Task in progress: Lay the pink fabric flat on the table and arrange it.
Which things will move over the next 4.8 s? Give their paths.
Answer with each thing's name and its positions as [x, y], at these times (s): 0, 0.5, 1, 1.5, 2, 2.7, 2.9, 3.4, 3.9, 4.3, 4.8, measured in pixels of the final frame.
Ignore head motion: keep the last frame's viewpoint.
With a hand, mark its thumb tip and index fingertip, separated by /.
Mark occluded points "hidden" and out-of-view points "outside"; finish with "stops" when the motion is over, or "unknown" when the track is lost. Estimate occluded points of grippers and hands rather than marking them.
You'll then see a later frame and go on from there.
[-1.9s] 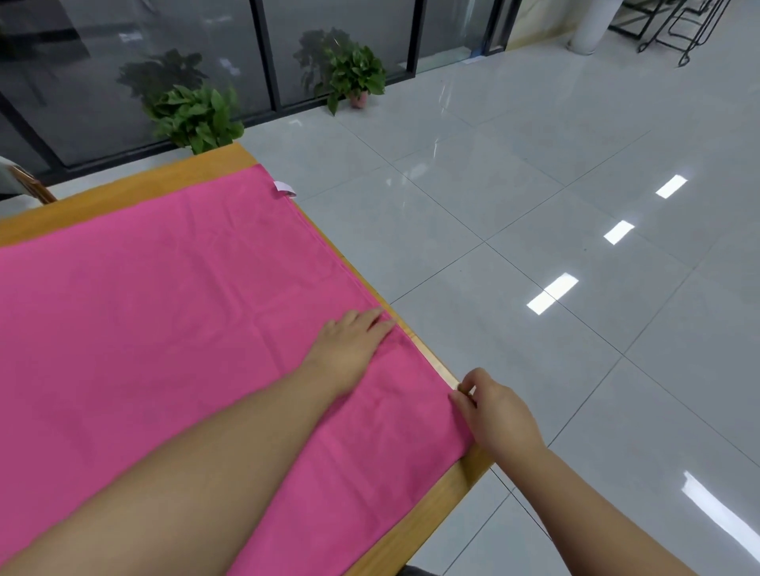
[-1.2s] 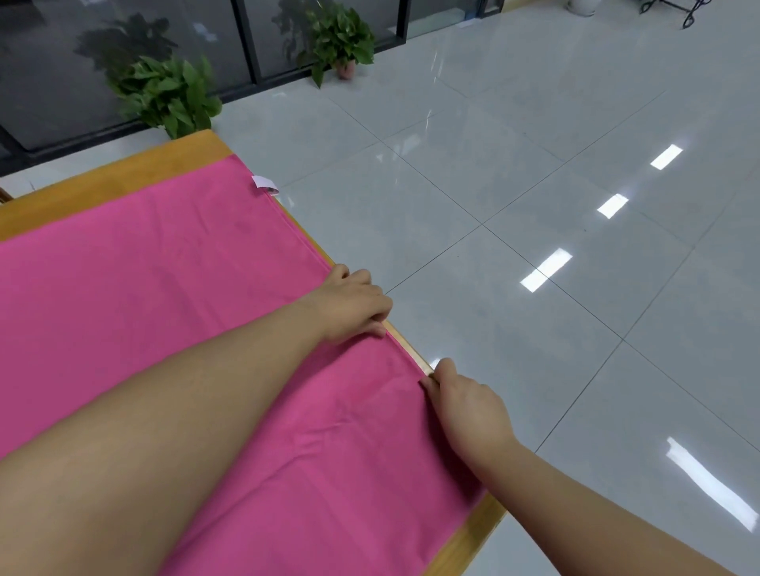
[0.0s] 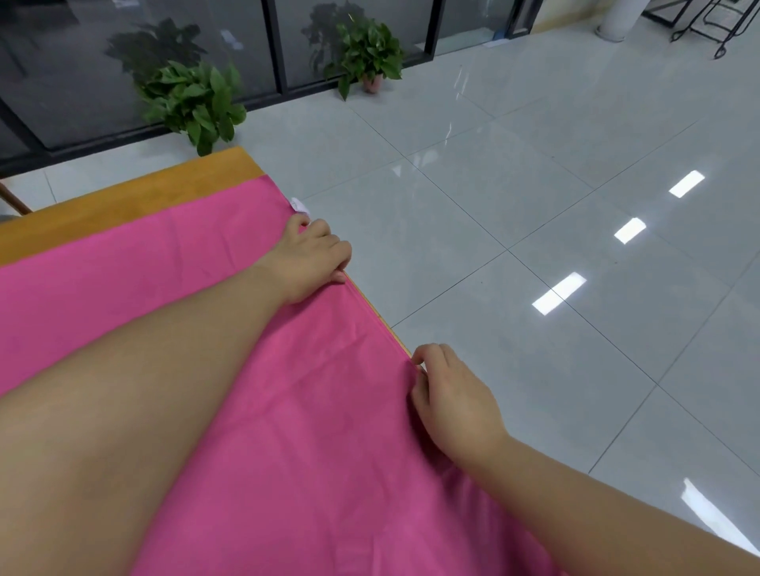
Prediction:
large pink fabric with strap: [202, 475] [215, 448] [223, 407] [171, 431] outside outside outside outside hidden outside outside
left hand: [347, 270]/[336, 260] [344, 259]/[329, 254] [336, 237]/[311, 223] [296, 201]/[282, 177] outside/[263, 512] outside outside unknown
right hand: [416, 365]/[412, 357] [361, 300]/[373, 303] [306, 314]/[311, 266] [307, 311]/[309, 263] [264, 446]/[253, 410] outside outside outside unknown

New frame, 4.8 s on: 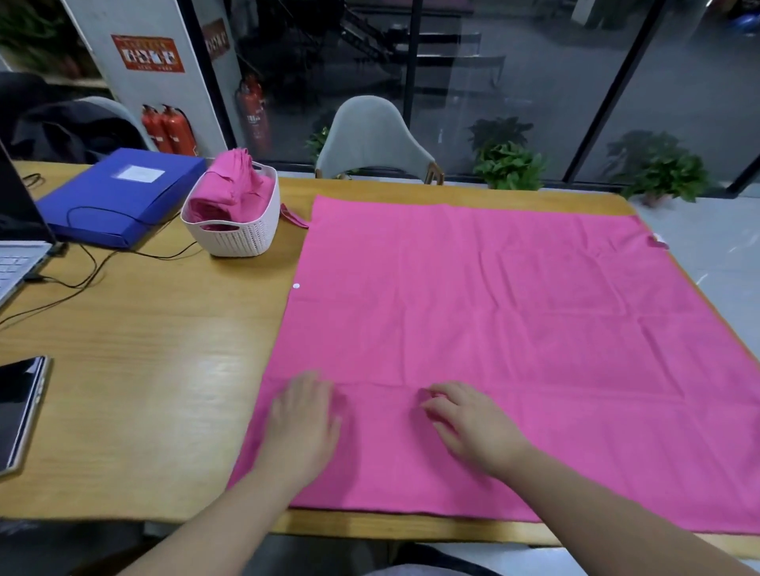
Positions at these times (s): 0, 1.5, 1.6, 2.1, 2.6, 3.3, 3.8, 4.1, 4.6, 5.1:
large pink fabric with strap: [499, 327] [478, 257] [478, 251] [467, 254] [474, 270] [476, 299] [493, 323] [494, 330] [500, 324] [492, 299]
left hand: [331, 423]/[328, 393] [354, 294]/[349, 281] [347, 271]/[344, 259] [312, 225]/[315, 214] [324, 226]/[320, 213] [394, 325]/[389, 304] [359, 471]/[366, 433] [341, 474]/[351, 454] [463, 436]/[445, 438] [544, 316]/[534, 290]
right hand: [435, 423]/[425, 414] [362, 275]/[346, 260] [359, 261]/[348, 247] [365, 218]/[359, 207] [366, 280]/[359, 269] [525, 339]/[523, 314] [515, 498]/[508, 444] [535, 496]/[513, 459] [568, 437]/[554, 392] [576, 362]/[559, 346]

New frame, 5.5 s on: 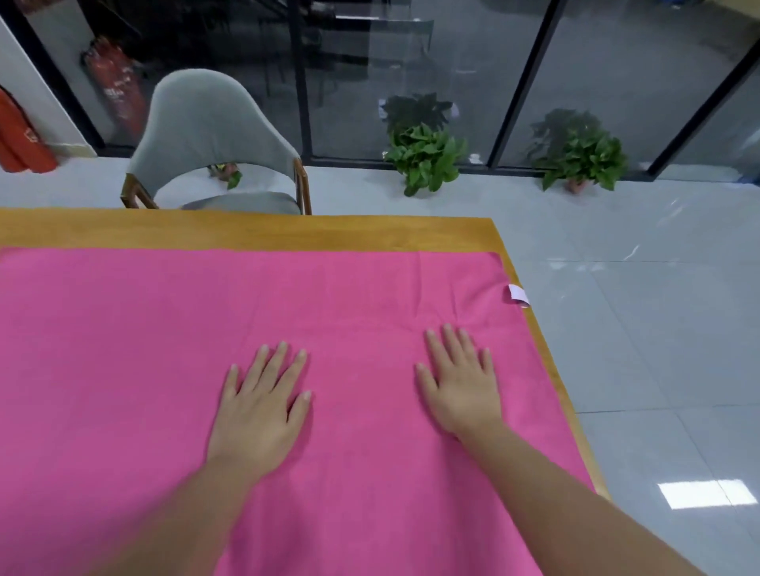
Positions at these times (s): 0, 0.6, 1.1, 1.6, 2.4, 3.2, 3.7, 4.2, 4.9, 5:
large pink fabric with strap: [261, 439] [254, 409] [183, 480] [163, 570] outside outside outside [234, 453] [265, 411] [254, 415]
left hand: [303, 389]/[298, 343] [305, 389]/[301, 350] outside/[397, 551] outside outside outside unknown
right hand: [420, 362]/[429, 326] [467, 272]/[474, 249] outside outside outside outside outside [612, 344]/[586, 342] [529, 334]/[524, 320] [504, 337]/[497, 321]

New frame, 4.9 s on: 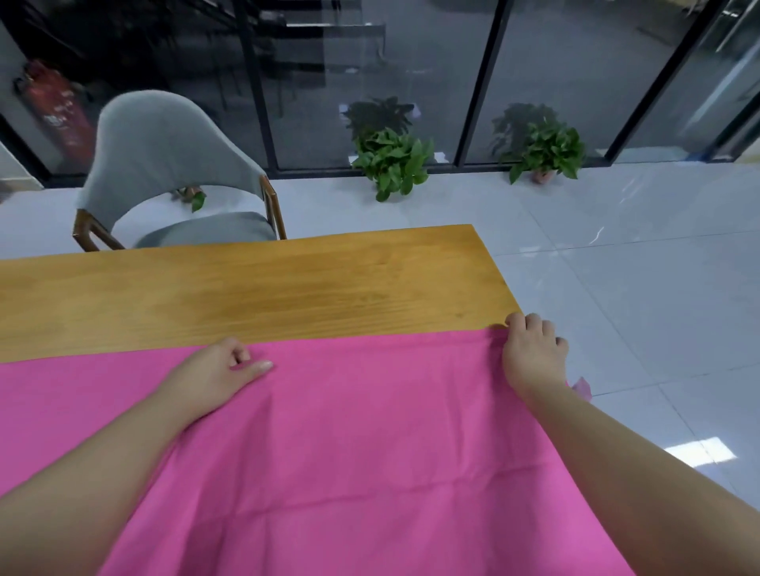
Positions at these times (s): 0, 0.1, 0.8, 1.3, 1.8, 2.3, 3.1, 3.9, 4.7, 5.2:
large pink fabric with strap: [261, 463] [250, 470] [214, 538] outside outside outside outside outside outside outside
left hand: [269, 361]/[245, 366] [253, 374]/[232, 368] outside outside outside outside outside outside outside outside
right hand: [526, 343]/[518, 328] [502, 350]/[492, 333] outside outside outside outside outside outside outside outside

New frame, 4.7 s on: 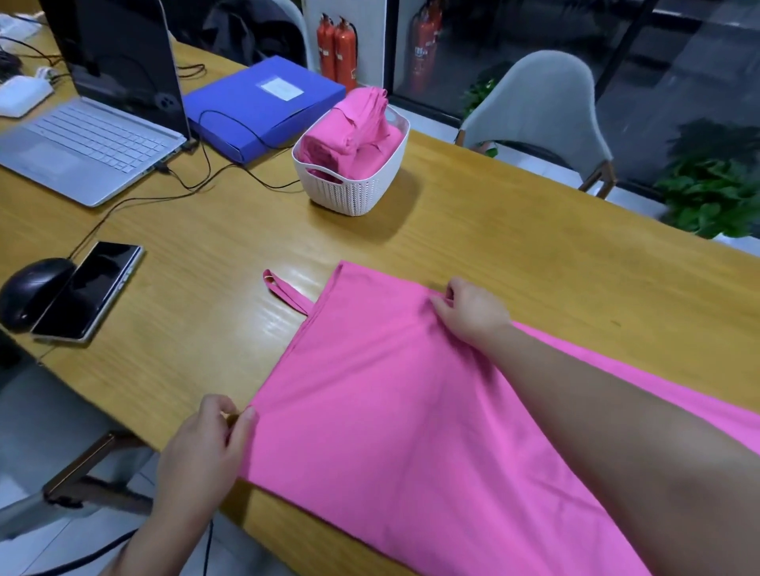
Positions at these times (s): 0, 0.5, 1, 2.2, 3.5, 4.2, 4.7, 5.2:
large pink fabric with strap: [522, 457] [508, 462] [536, 482] [553, 468] [594, 486] [595, 477] [580, 477] [608, 471]
left hand: [254, 407]/[234, 411] [253, 417]/[238, 430] [290, 395]/[269, 383] [436, 294]/[428, 290] [583, 349]/[572, 345] [611, 348]/[586, 346] [613, 342]/[600, 335] outside
right hand: [433, 295]/[449, 296] [360, 267]/[367, 269] [395, 279]/[404, 261] [574, 351]/[584, 360] outside outside outside outside

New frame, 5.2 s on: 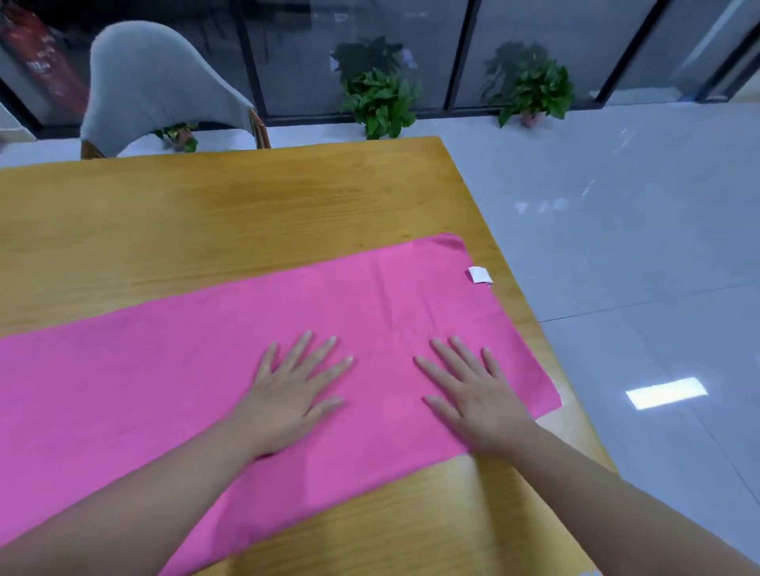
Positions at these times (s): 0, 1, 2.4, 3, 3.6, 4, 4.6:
large pink fabric with strap: [208, 404] [133, 455] [205, 428] [210, 398] [229, 360] [215, 357] [217, 359]
left hand: [344, 402]/[357, 356] [213, 563]/[250, 519] [382, 475]/[392, 459] [301, 402]/[292, 426] [286, 308]/[261, 320] [222, 345]/[212, 343] [70, 400]/[39, 418]
right hand: [424, 392]/[416, 359] [412, 499]/[432, 491] [448, 521]/[430, 472] [529, 314]/[523, 320] [489, 276]/[491, 281] [452, 276]/[443, 274] [330, 302]/[332, 300]

